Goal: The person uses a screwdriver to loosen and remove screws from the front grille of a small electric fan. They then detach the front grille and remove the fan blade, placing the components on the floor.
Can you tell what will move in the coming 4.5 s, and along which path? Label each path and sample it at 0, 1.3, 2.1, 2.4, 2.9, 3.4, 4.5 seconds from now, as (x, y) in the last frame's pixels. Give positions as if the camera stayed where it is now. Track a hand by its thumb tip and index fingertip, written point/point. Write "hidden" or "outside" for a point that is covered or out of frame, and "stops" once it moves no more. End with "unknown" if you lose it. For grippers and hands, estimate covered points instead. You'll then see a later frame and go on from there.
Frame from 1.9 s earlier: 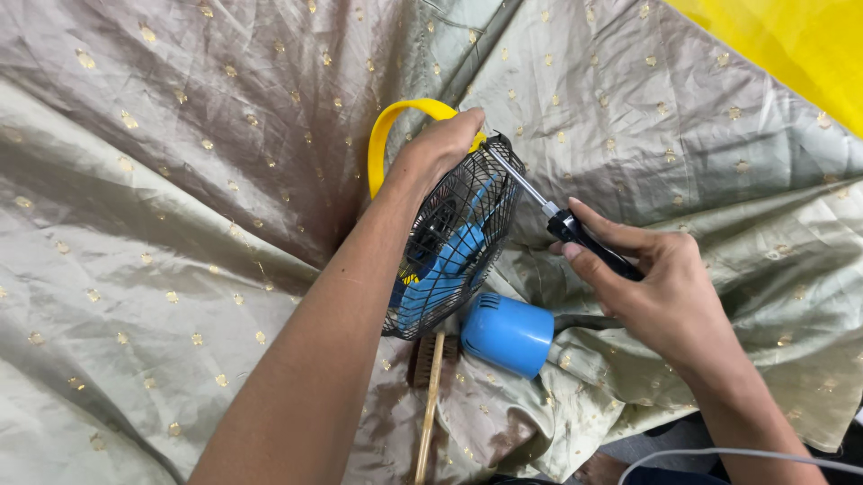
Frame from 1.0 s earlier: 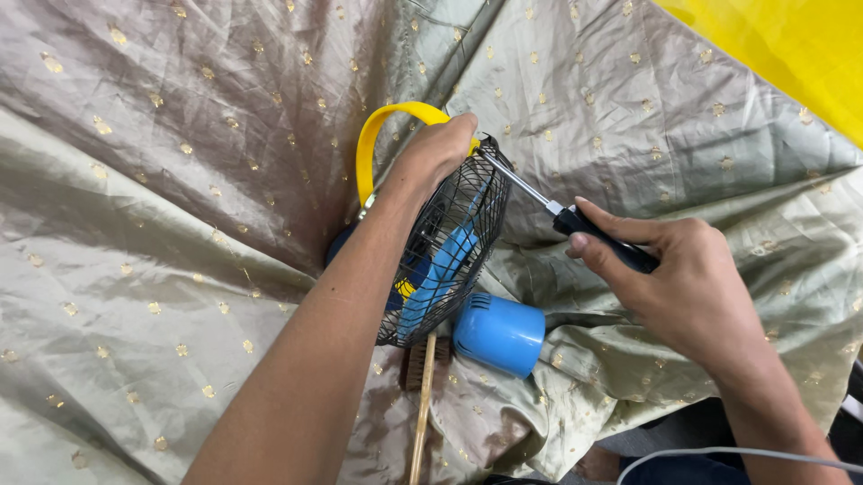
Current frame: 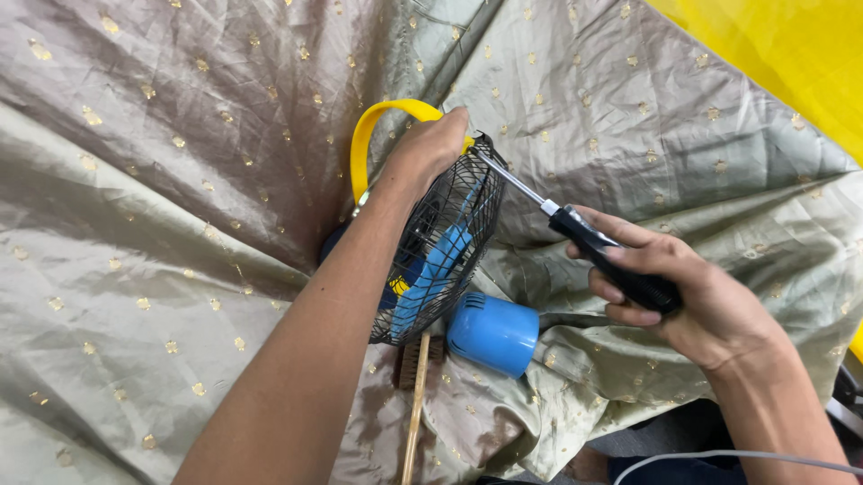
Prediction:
black-handled screwdriver: (570, 225) (562, 228) (571, 235) (551, 227) (554, 242) (562, 233) (558, 233)
left hand: (462, 115)/(453, 142) (457, 121)/(449, 145) (464, 121)/(446, 146) (454, 116)/(436, 143) (458, 117)/(427, 145) (455, 112)/(427, 141) (455, 149)/(437, 138)
right hand: (603, 243)/(584, 232) (590, 251)/(600, 209) (620, 235)/(557, 243) (583, 259)/(598, 216) (581, 257)/(556, 245) (598, 263)/(552, 240) (593, 258)/(570, 244)

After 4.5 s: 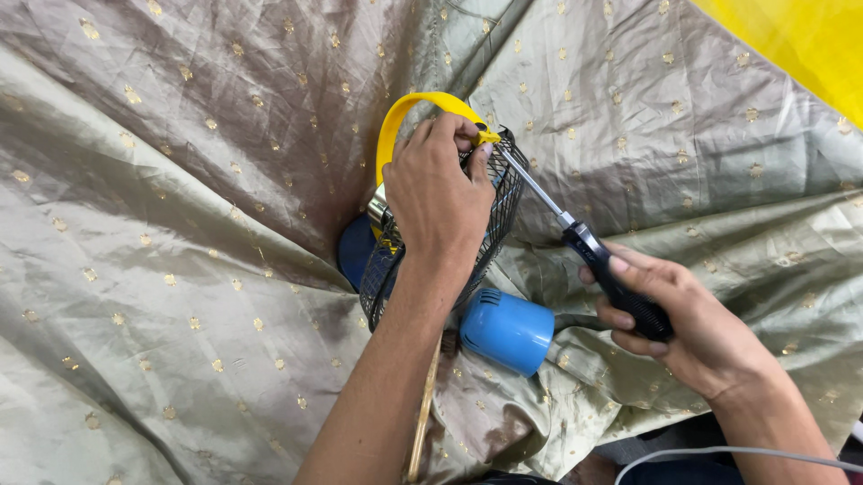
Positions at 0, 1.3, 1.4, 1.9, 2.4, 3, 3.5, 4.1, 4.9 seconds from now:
black-handled screwdriver: (583, 238) (588, 228) (594, 223) (590, 230) (593, 234) (586, 238) (601, 216) (587, 248) (534, 116)
left hand: (486, 147)/(468, 136) (478, 158)/(475, 146) (479, 156)/(474, 144) (484, 110)/(451, 138) (497, 124)/(478, 151) (497, 122)/(440, 97) (488, 159)/(495, 136) (487, 157)/(476, 122) (475, 155)/(455, 151)
right hand: (618, 266)/(594, 250) (611, 261)/(632, 212) (617, 257)/(631, 207) (636, 250)/(587, 234) (665, 238)/(600, 247) (634, 260)/(593, 242) (628, 283)/(627, 219) (632, 268)/(583, 255) (492, 157)/(512, 141)

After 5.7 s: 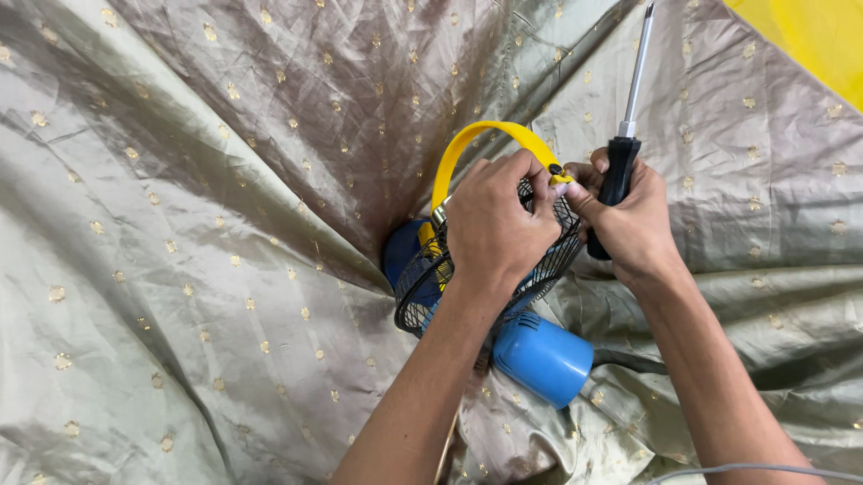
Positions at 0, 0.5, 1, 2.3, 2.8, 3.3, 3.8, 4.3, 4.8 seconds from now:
black-handled screwdriver: (624, 145) (660, 182) (637, 298) (636, 283) (647, 278) (652, 271) (636, 274) (631, 276) (622, 281)
small yellow plastic clip: (561, 179) (566, 179) (575, 181) (565, 178) (559, 171) (559, 172) (551, 170) stops
left hand: (555, 187)/(534, 188) (559, 189)/(543, 175) (566, 196)/(580, 173) (557, 199)/(572, 172) (555, 193)/(564, 167) (555, 194)/(566, 166) (546, 192)/(562, 162) (549, 189)/(562, 155) (553, 178)/(555, 144)
right hand: (566, 188)/(593, 173) (626, 203)/(621, 198) (657, 313)/(623, 290) (635, 313)/(629, 270) (719, 307)/(629, 286) (670, 327)/(668, 276) (656, 334)/(652, 294) (634, 333)/(643, 273) (619, 341)/(631, 280)

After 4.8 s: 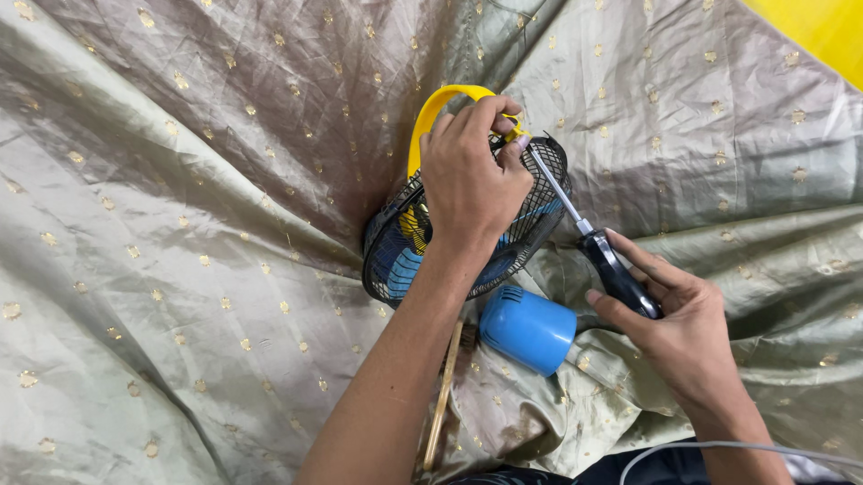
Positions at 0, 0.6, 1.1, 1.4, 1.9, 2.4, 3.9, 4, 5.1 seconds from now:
black-handled screwdriver: (595, 244) (595, 252) (604, 128) (576, 80) (579, 92) (562, 102) (212, 428) outside outside
small blue and yellow electric fan: (462, 221) (468, 225) (462, 227) (460, 224) (464, 222) (464, 221) (445, 235) stops
small yellow plastic clip: (515, 132) (527, 134) (522, 137) (519, 142) (523, 140) (526, 149) outside outside hidden
left hand: (518, 146)/(516, 110) (527, 140)/(519, 86) (516, 138)/(503, 124) (511, 153)/(495, 139) (515, 147)/(489, 129) (501, 148)/(496, 138) outside outside outside
right hand: (596, 302)/(604, 242) (610, 292)/(604, 260) (549, 184)/(571, 178) (519, 152)/(551, 131) (519, 155)/(554, 135) (516, 167)/(545, 147) outside/(239, 460) outside outside

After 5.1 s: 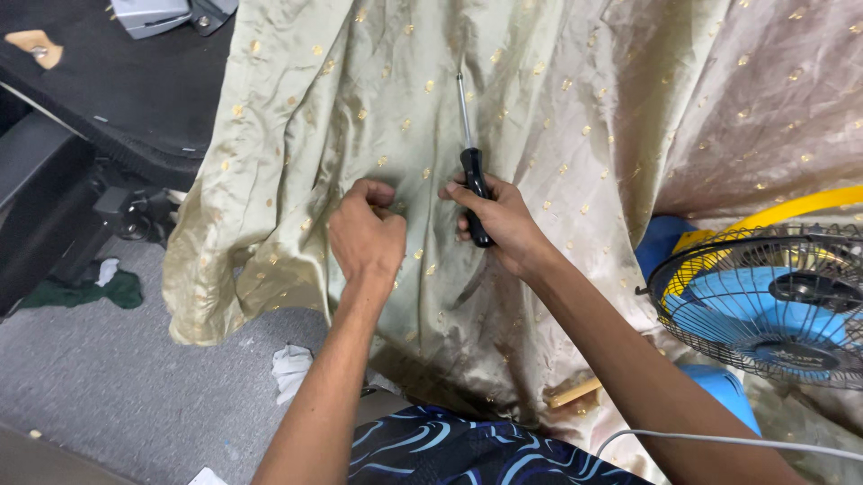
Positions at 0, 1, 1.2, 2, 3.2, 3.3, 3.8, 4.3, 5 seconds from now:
black-handled screwdriver: (471, 159) outside outside outside outside outside outside outside outside
small blue and yellow electric fan: (789, 296) (812, 317) (808, 315) (797, 311) (804, 215) (794, 198) (674, 164) (666, 166) (626, 162)
left hand: (385, 219)/(387, 194) (854, 248)/(857, 223) (855, 240)/(856, 224) (843, 314)/(823, 220) outside/(846, 111) outside (768, 42)/(667, 69) (659, 122)/(620, 155) (729, 275)/(686, 284)
right hand: (455, 187)/(452, 185) outside outside outside outside outside (833, 264)/(824, 279) outside outside

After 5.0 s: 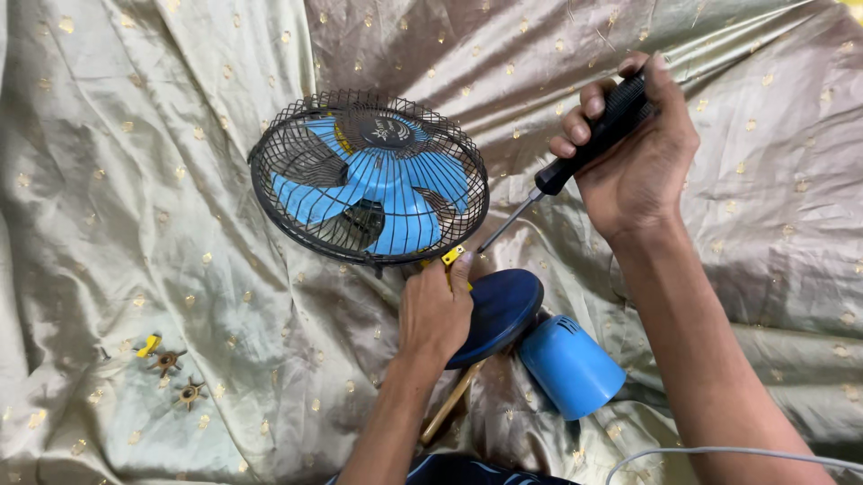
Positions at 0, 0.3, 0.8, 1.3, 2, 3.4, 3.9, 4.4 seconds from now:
black-handled screwdriver: (557, 174) (547, 176) (572, 190) (577, 193) (564, 184) (530, 155) (495, 140) (501, 151)
small blue and yellow electric fan: (378, 195) (395, 188) (467, 226) (438, 190) (434, 191) (416, 179) (411, 180) (405, 183)
left hand: (461, 253)/(453, 272) (462, 244)/(441, 267) (497, 290)/(476, 299) (461, 261)/(452, 270) (454, 262)/(453, 273) (436, 243)/(441, 264) (428, 246)/(437, 266) (419, 249)/(432, 262)
right hand: (670, 57)/(627, 70) (659, 49)/(613, 84) (684, 81)/(647, 114) (706, 97)/(667, 125) (676, 85)/(640, 114) (633, 22)/(593, 52) outside/(524, 19) outside/(547, 40)

